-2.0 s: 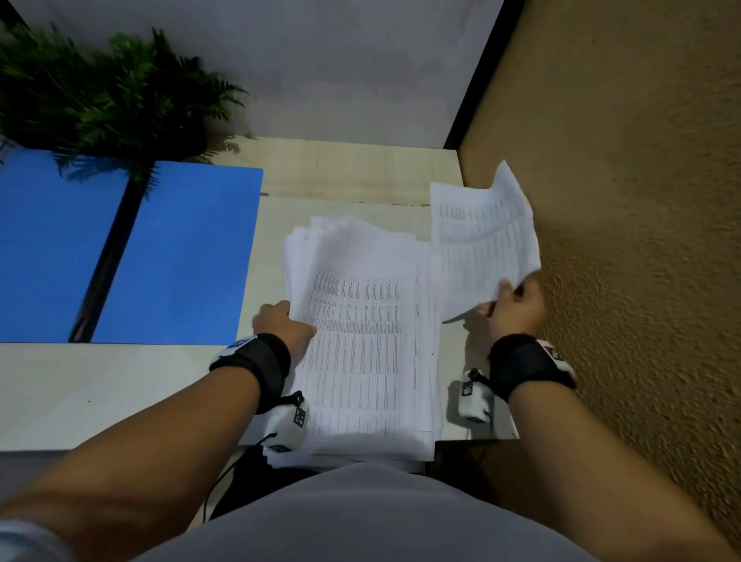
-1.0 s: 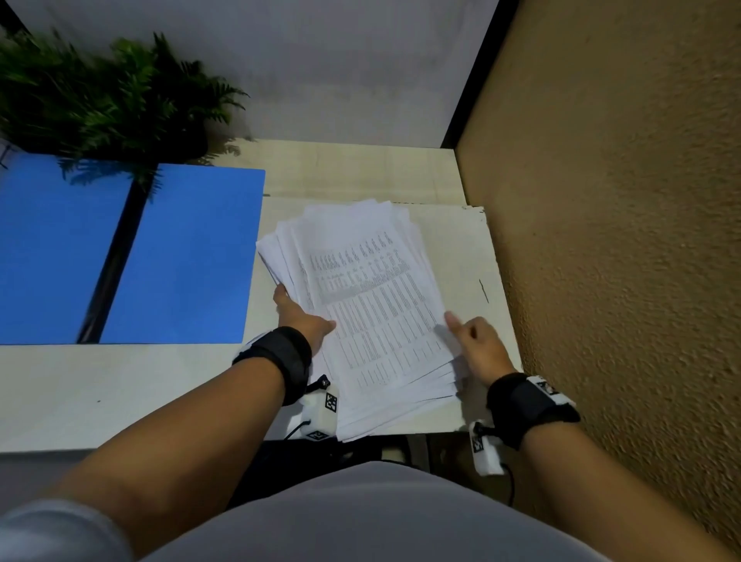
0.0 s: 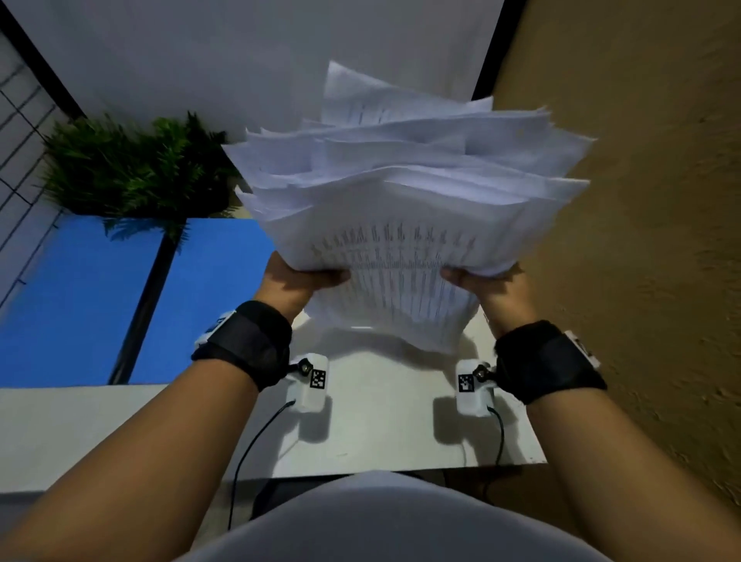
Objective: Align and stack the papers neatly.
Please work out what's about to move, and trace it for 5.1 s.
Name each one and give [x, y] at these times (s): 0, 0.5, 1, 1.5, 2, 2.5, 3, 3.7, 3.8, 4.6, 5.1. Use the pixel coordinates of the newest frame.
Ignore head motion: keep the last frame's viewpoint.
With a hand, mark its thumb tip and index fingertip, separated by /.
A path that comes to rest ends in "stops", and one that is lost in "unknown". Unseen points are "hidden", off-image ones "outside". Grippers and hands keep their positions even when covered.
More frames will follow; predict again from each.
stack of printed papers: [399, 226] [395, 276] [394, 261] [391, 278] [389, 270] [386, 263] [385, 256] [387, 267] [390, 264] [391, 261] [394, 257]
left hand: [347, 276]/[328, 240] [353, 288]/[341, 247] [357, 251]/[324, 205] [340, 250]/[303, 188] [366, 242]/[324, 191] [355, 224]/[324, 192] [348, 178]/[337, 156] [306, 182]/[306, 175] [308, 179]/[318, 177] [315, 171]/[329, 187] [347, 193]/[324, 174]
right hand: [443, 275]/[457, 243] [436, 301]/[446, 261] [468, 233]/[517, 189] [515, 198]/[519, 181] [471, 199]/[474, 186] [481, 181]/[480, 182] [462, 198]/[458, 193] [472, 199]/[470, 192] [473, 198]/[471, 195] [454, 209]/[457, 190] [481, 203]/[477, 196]

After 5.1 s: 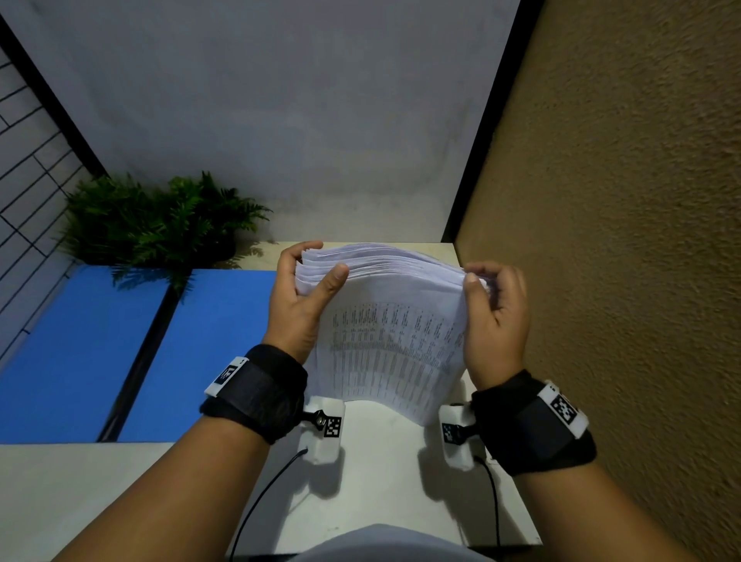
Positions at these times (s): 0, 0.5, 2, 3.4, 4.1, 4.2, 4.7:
stack of printed papers: [387, 328] [386, 326] [389, 339] [385, 337] [382, 343] [380, 339] [387, 338]
left hand: [341, 269]/[322, 246] [354, 267]/[321, 234] [361, 322]/[333, 274] [344, 292]/[304, 244] [296, 267]/[313, 249] [300, 261]/[314, 247] [363, 309]/[322, 250]
right hand: [472, 276]/[468, 270] [449, 285]/[463, 253] [452, 304]/[484, 275] [439, 315]/[447, 290] [446, 297]/[455, 277] [434, 302]/[441, 284] [445, 299]/[453, 299]

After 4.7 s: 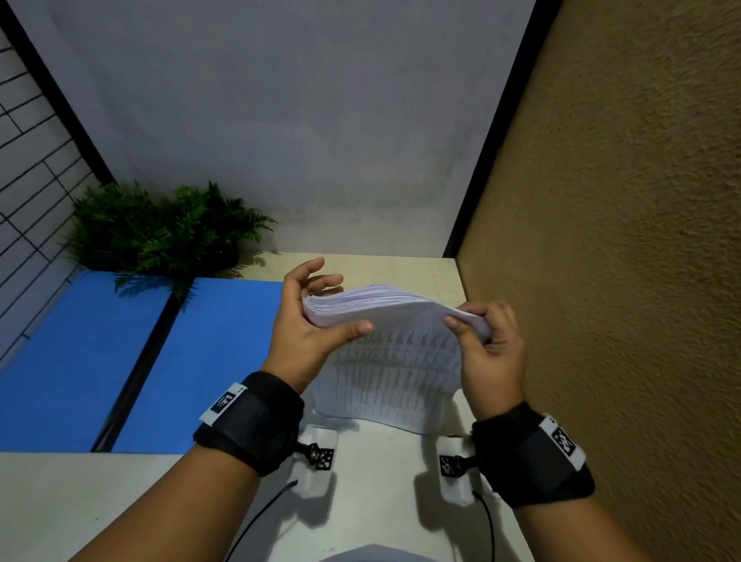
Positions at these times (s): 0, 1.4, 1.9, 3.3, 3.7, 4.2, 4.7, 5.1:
stack of printed papers: [390, 356] [387, 338] [384, 340] [388, 340] [389, 342] [389, 342] [389, 342] [391, 352]
left hand: [367, 326]/[327, 266] [364, 330]/[321, 276] [327, 278]/[328, 274] [343, 283]/[317, 256] [364, 329]/[336, 290] [368, 343]/[353, 316] [366, 352]/[347, 308] [367, 349]/[356, 312]
right hand: [448, 318]/[456, 319] [441, 338]/[469, 297] [453, 324]/[464, 292] [458, 309]/[463, 289] [451, 315]/[480, 290] [413, 340]/[428, 323] [406, 356]/[460, 311] [414, 353]/[441, 323]

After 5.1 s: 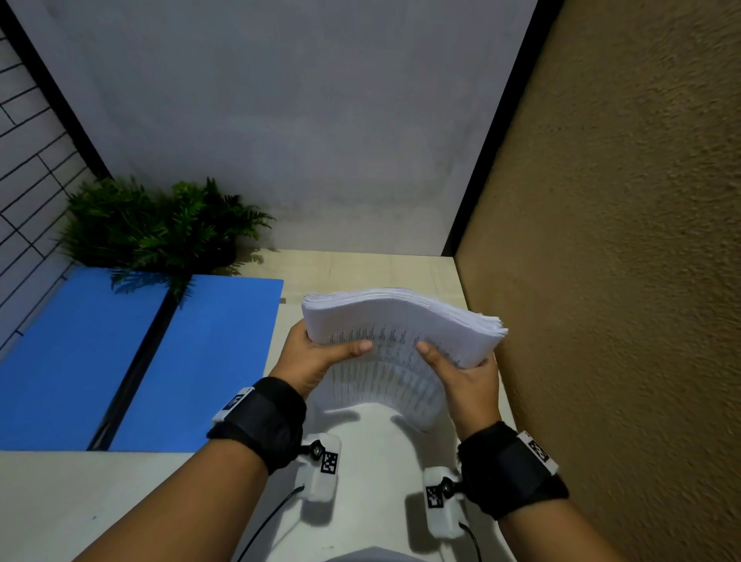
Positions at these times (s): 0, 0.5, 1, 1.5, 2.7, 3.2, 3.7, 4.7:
stack of printed papers: [393, 350] [388, 346] [387, 336] [388, 341] [382, 376] [376, 375] [375, 383] [369, 369]
left hand: [369, 348]/[357, 310] [363, 327]/[351, 305] [354, 315]/[350, 288] [305, 323]/[306, 310] [310, 353]/[301, 339] [295, 338]/[296, 334] [314, 384]/[306, 357] [318, 367]/[311, 349]
right hand: [416, 352]/[442, 322] [411, 363]/[426, 340] [411, 315]/[410, 322] [471, 345]/[481, 324] [450, 384]/[479, 335] [454, 378]/[463, 349] [454, 392]/[468, 365] [406, 371]/[408, 349]

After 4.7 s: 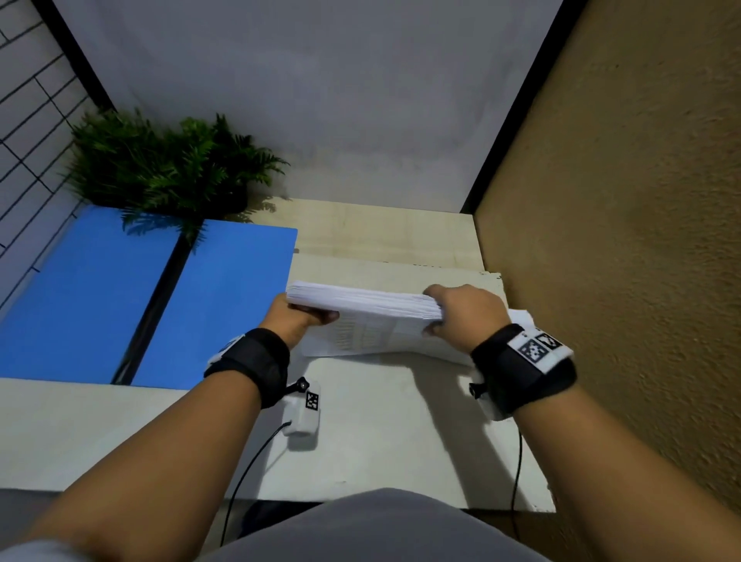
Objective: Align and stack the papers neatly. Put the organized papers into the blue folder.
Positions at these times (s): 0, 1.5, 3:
stack of printed papers: [388, 321] [265, 340] hidden
blue folder with black spine: [159, 299] [181, 348] [160, 349]
left hand: [336, 317]/[329, 298] [99, 407]/[77, 386] [124, 369]/[119, 358]
right hand: [426, 325]/[429, 303] [285, 350]/[300, 342] [229, 352]/[243, 357]

